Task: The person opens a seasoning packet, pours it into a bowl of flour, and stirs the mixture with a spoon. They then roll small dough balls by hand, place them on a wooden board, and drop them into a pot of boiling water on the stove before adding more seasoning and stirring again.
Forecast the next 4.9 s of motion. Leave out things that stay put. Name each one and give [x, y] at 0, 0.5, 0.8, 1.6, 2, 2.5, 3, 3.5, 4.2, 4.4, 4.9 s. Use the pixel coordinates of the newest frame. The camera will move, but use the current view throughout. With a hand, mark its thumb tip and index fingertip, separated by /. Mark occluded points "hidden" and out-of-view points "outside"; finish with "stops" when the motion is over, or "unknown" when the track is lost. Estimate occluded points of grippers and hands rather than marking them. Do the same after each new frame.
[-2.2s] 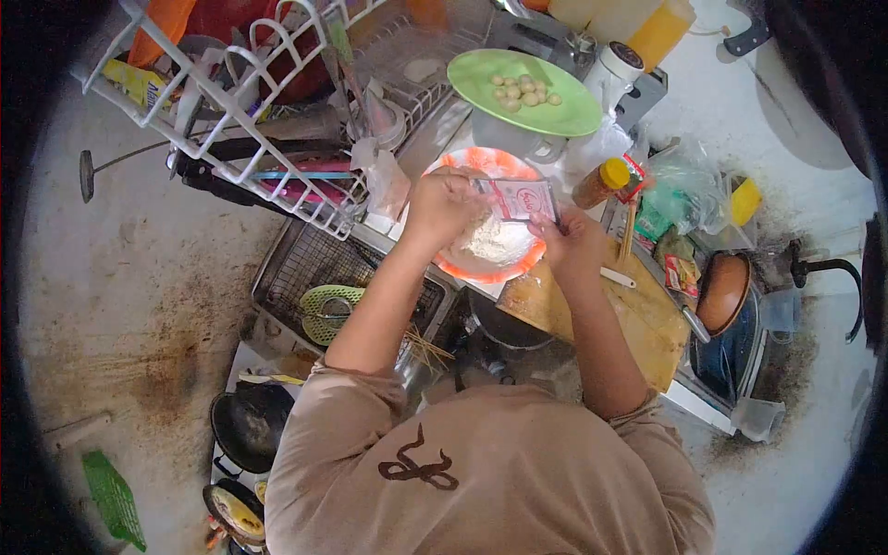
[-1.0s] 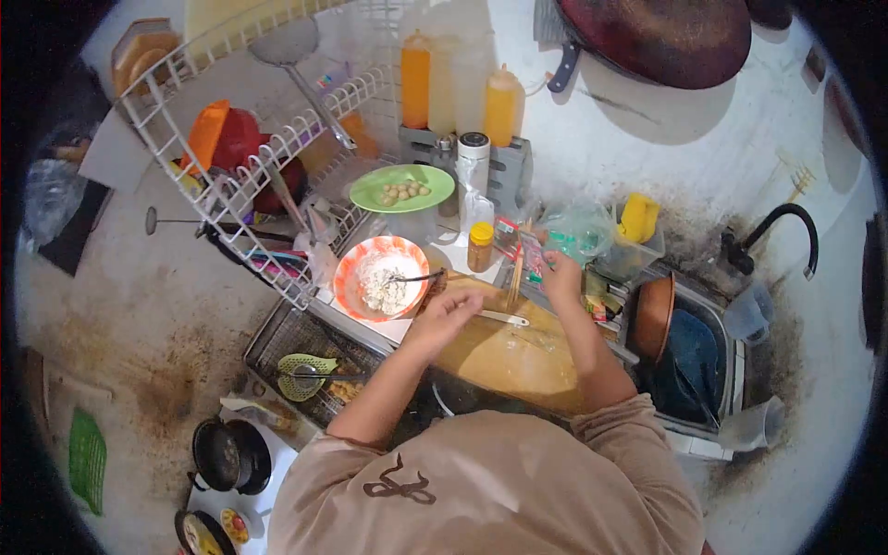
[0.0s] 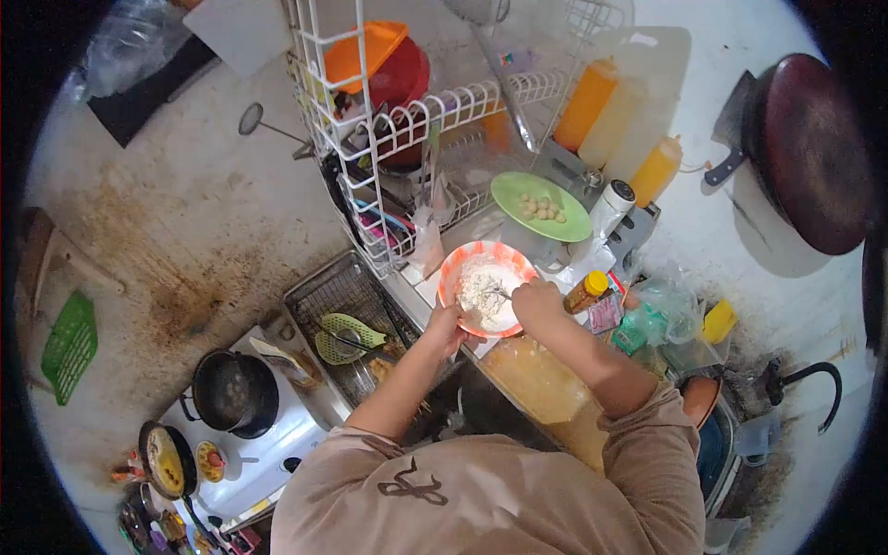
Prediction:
orange-rimmed bowl of flour: [487, 289] [475, 294] [478, 344] [511, 490] [512, 487] [505, 483] [400, 513] [300, 510] [231, 510] [229, 516] [225, 518]
metal spoon: [504, 294] [477, 321] [488, 356] hidden hidden [511, 498] [423, 503] [322, 505] [246, 507] [241, 511] [235, 513]
cream plastic ladle: [578, 364] [578, 364] [578, 364] [578, 364] [578, 364] [578, 364] [555, 352] [563, 352] [213, 399] [215, 393] [207, 401]
left hand: [470, 311]/[464, 286] [445, 317]/[440, 282] [441, 364]/[431, 326] [475, 514]/[465, 479] [476, 516]/[468, 483] [477, 510]/[464, 472] [379, 541]/[368, 511] [282, 531]/[281, 505] [226, 535]/[228, 515] [227, 543]/[228, 525] [224, 545]/[224, 526]
right hand: [526, 306]/[527, 304] [511, 344]/[515, 344] [512, 380]/[512, 379] [548, 503]/[547, 498] [544, 513]/[544, 507] [532, 502]/[531, 492] [574, 367]/[581, 354] [575, 359]/[582, 348] [221, 402]/[225, 395] [219, 391]/[225, 386] [206, 398]/[212, 394]

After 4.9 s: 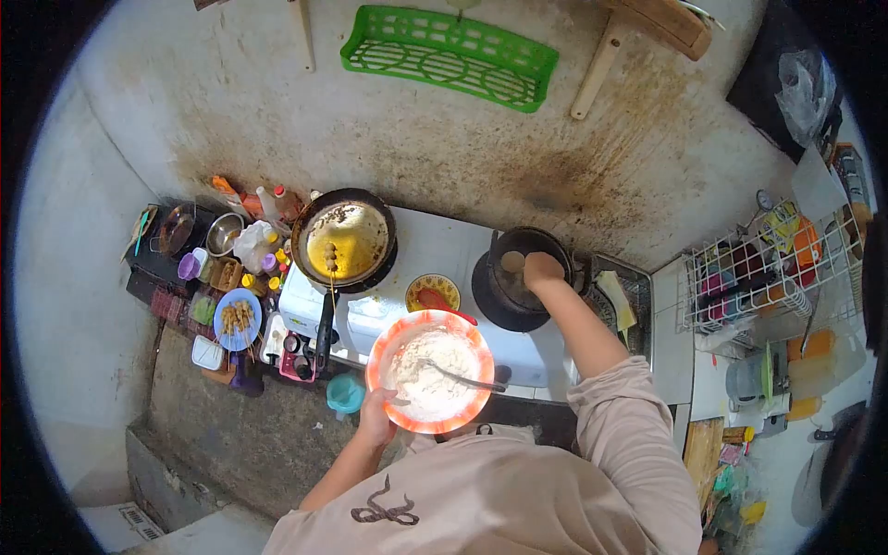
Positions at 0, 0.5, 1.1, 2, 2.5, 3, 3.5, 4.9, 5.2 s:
orange-rimmed bowl of flour: [430, 372] [427, 368] [465, 347] [515, 325] [513, 322] [469, 341] [445, 357] [436, 355] [423, 359]
metal spoon: [462, 380] [459, 377] [495, 359] [547, 343] [547, 339] [498, 355] [474, 369] [469, 366] [460, 369]
cream plastic ladle: [516, 264] [514, 264] [558, 265] [587, 327] [575, 336] [548, 266] [520, 266] [534, 260] [528, 265]
left hand: [389, 394]/[398, 373] [388, 391]/[396, 368] [430, 357]/[435, 339] [477, 331]/[482, 317] [471, 327]/[478, 312] [428, 346]/[436, 332] [402, 365]/[412, 347] [397, 367]/[405, 347] [385, 373]/[391, 350]
right hand: [533, 266]/[533, 267] [530, 272]/[534, 270] [586, 275]/[583, 270] [643, 358]/[630, 336] [635, 377]/[622, 351] [572, 285]/[572, 276] [538, 274]/[539, 272] [543, 272]/[549, 267] [540, 270]/[547, 266]

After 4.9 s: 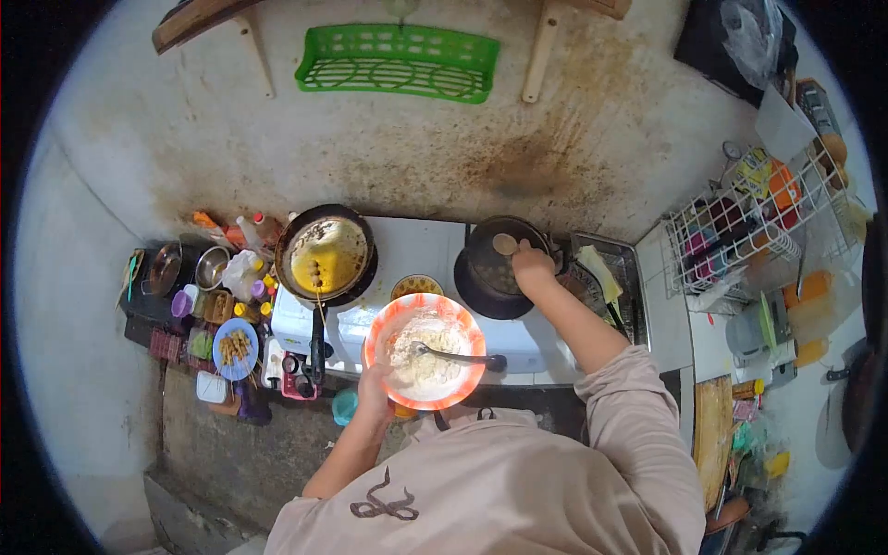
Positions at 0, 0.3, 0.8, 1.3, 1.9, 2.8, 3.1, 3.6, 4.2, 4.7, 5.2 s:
orange-rimmed bowl of flour: [425, 351] [412, 356] [426, 348] [434, 347] [404, 358] [604, 357] [692, 386] [727, 410] [706, 396] [719, 394] [739, 414]
metal spoon: [458, 357] [449, 360] [459, 356] [467, 354] [440, 362] [622, 374] [703, 405] [734, 424] [713, 410] [723, 411] [743, 421]
cream plastic ladle: [509, 246] [503, 252] [530, 248] [523, 245] [494, 257] [707, 341] [777, 400] [799, 426] [756, 390] [765, 407] [795, 404]
left hand: [388, 367]/[394, 348] [377, 374]/[381, 352] [391, 364]/[395, 340] [396, 361]/[402, 338] [369, 377]/[373, 354] [577, 356]/[577, 332] [680, 381]/[675, 363] [723, 410]/[715, 392] [701, 392]/[695, 377] [714, 385]/[713, 371] [734, 406]/[737, 390]
right hand: [521, 256]/[526, 251] [517, 255]/[524, 250] [556, 252]/[553, 251] [537, 261]/[541, 258] [516, 258]/[518, 258] [718, 354]/[715, 340] [758, 417]/[758, 402] [771, 437]/[774, 425] [736, 410]/[739, 402] [742, 428]/[746, 422] [742, 441]/[743, 441]

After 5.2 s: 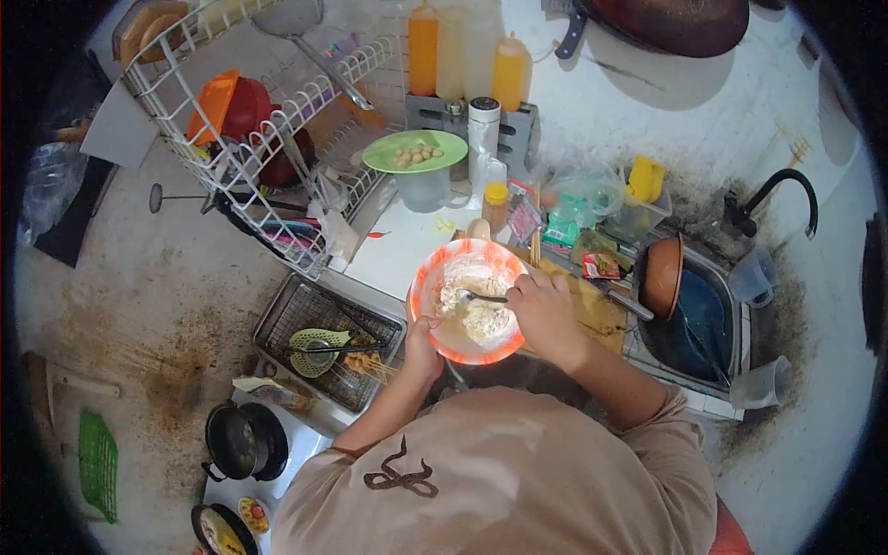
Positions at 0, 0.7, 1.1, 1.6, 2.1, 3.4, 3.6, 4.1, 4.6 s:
orange-rimmed bowl of flour: [470, 301] [485, 307] [474, 303] [467, 294] [455, 291] [462, 290] stops
metal spoon: [487, 298] [489, 318] [508, 327] [512, 319] [498, 323] [481, 290] [465, 330] [494, 294] [488, 335]
left hand: [437, 325]/[439, 283] [447, 323]/[443, 291] [437, 318]/[435, 284] [426, 314]/[421, 279] [416, 315]/[406, 277] [425, 313]/[415, 276] stops
right hand: [517, 313]/[522, 306] [514, 340]/[516, 339] [533, 347]/[534, 343] [536, 339]/[538, 333] [535, 340]/[537, 336] [502, 320]/[504, 315] [498, 349]/[499, 346] [510, 320]/[512, 316] [515, 357]/[518, 350]

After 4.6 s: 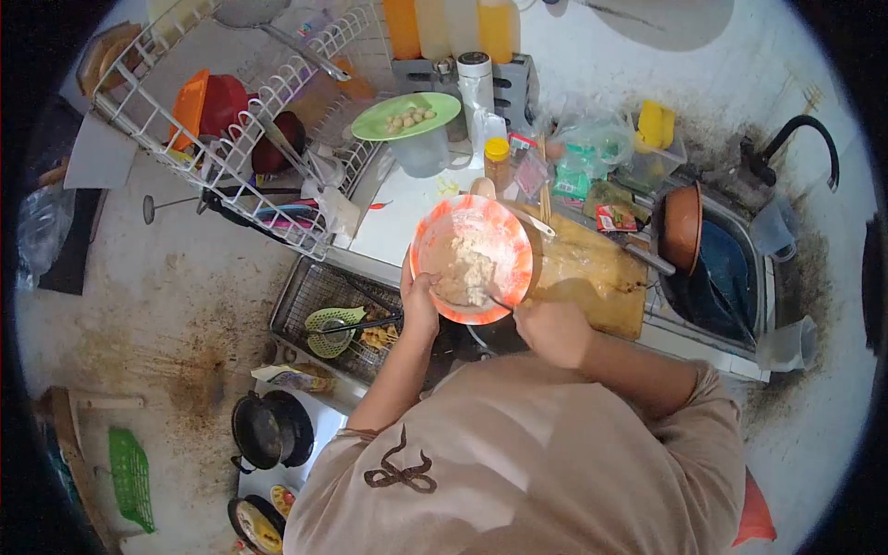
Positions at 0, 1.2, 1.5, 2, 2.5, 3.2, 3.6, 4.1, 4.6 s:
orange-rimmed bowl of flour: [470, 259] [491, 259] [481, 254] [467, 241] [466, 247] [473, 248] [469, 253] [453, 236] [450, 252]
metal spoon: [498, 301] [522, 274] [481, 289] [496, 248] [500, 235] [501, 241] [486, 282] [464, 229] [452, 282]
left hand: [432, 278]/[421, 244] [449, 282]/[438, 240] [443, 275]/[433, 234] [437, 266]/[416, 225] [435, 270]/[414, 229] [440, 275]/[423, 238] [432, 274]/[416, 232] [419, 261]/[398, 219] [420, 277]/[398, 242]
right hand: [529, 323]/[531, 315] [548, 297]/[549, 295] [513, 310]/[514, 309] [530, 266]/[531, 261] [526, 259]/[526, 253] [519, 273]/[520, 278] [513, 297]/[519, 293] [504, 243]/[503, 237] [471, 286]/[475, 288]

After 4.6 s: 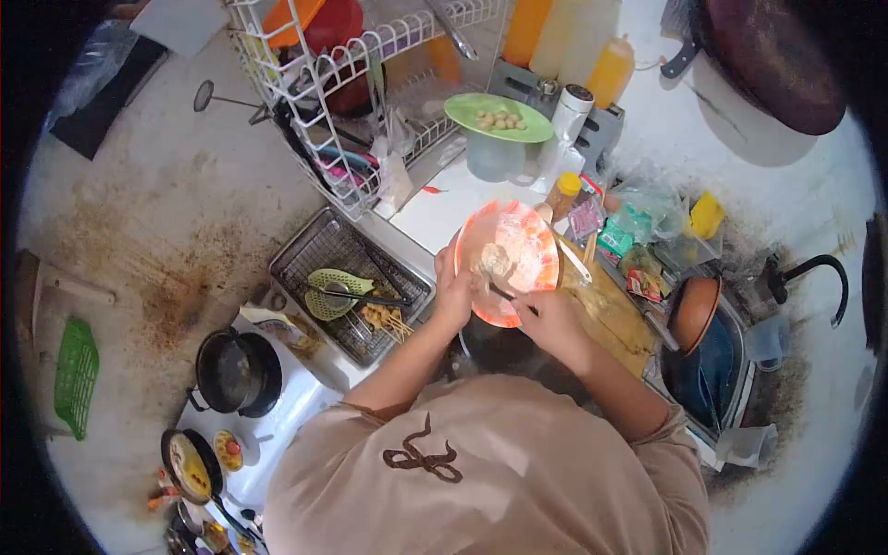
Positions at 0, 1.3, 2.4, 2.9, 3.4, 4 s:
orange-rimmed bowl of flour: [506, 264] [474, 253] [414, 341] [394, 373] [406, 342] [442, 318]
metal spoon: [505, 294] [519, 282] [418, 347] [408, 362] [448, 331] [475, 313]
left hand: [469, 277]/[458, 235] [439, 281]/[425, 239] [390, 381]/[354, 336] [377, 416]/[338, 377] [384, 390]/[351, 351] [410, 358]/[381, 311]
right hand: [523, 304]/[524, 307] [552, 307]/[552, 299] [449, 357]/[455, 349] [445, 367]/[444, 359] [484, 342]/[482, 334] [508, 325]/[506, 318]

